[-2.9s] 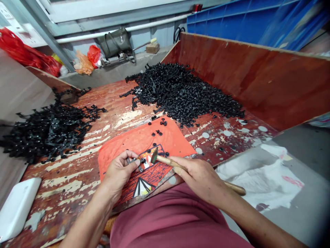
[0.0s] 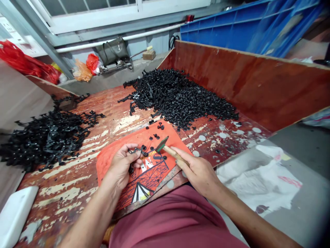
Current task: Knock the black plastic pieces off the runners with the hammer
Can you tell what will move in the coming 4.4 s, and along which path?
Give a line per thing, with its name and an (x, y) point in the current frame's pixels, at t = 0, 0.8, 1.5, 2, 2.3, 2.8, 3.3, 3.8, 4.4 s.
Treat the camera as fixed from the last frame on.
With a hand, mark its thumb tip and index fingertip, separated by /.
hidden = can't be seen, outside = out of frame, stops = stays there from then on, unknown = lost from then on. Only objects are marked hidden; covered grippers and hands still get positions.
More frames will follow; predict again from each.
wooden-handled hammer with green head: (175, 155) (164, 151) (173, 144) (153, 151) (151, 150) (175, 148) (175, 153) (168, 155) (166, 156)
black plastic runner with pieces: (138, 154) (137, 153) (134, 153) (141, 166) (144, 167) (138, 163) (141, 160) stops
left hand: (143, 153)/(138, 146) (144, 151)/(137, 147) (140, 151)/(134, 146) (139, 157)/(138, 151) (137, 159)/(138, 154) (138, 152)/(138, 158) (142, 150)/(141, 160) (140, 149)/(141, 159) (138, 150)/(139, 159)
right hand: (179, 159)/(169, 146) (168, 156)/(159, 142) (175, 149)/(167, 137) (156, 156)/(157, 160) (156, 157)/(155, 160) (174, 155)/(168, 146) (175, 158)/(168, 149) (166, 159)/(157, 146) (167, 160)/(156, 146)

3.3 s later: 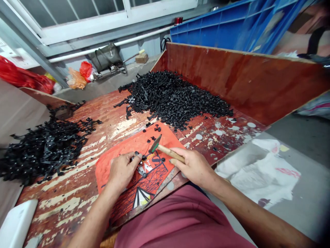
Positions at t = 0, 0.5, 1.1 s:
wooden-handled hammer with green head: (173, 154) (165, 157) (163, 158)
right hand: (173, 160)/(166, 151) (164, 161)/(154, 149) (165, 162)/(154, 150)

